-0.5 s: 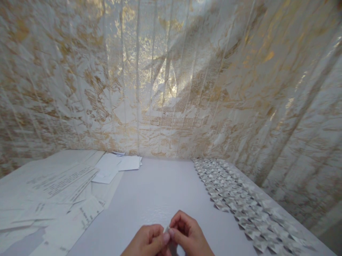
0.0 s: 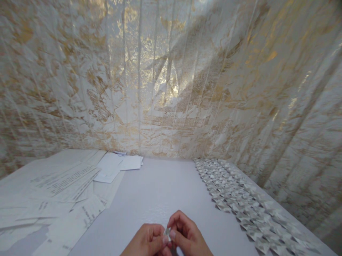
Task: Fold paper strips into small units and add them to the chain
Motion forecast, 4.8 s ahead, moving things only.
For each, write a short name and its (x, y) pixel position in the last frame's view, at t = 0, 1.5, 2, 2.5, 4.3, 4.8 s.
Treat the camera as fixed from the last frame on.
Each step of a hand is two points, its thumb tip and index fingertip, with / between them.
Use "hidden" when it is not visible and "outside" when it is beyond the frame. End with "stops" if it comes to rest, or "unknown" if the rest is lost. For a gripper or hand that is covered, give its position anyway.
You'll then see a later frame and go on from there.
right hand: (170, 232)/(168, 229) (167, 233)/(167, 234) (170, 234)/(169, 229) (172, 230)/(169, 225) (170, 233)/(173, 232) (168, 233)/(172, 236)

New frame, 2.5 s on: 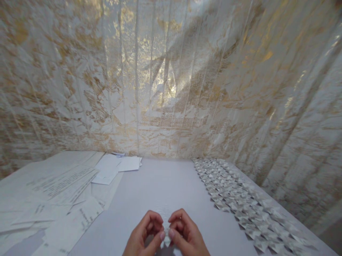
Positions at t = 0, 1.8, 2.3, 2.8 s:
right hand: (170, 231)/(168, 226) (169, 234)/(171, 233) (167, 234)/(171, 237) (164, 232)/(169, 237)

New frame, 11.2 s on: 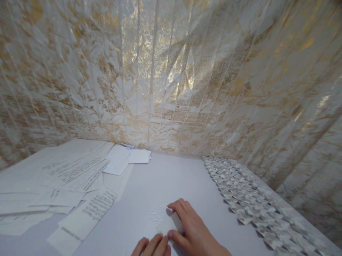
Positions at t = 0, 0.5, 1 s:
white paper strip: (169, 227) (171, 232) (167, 240)
right hand: (173, 236)/(167, 212) (185, 235)/(172, 211) outside/(165, 228)

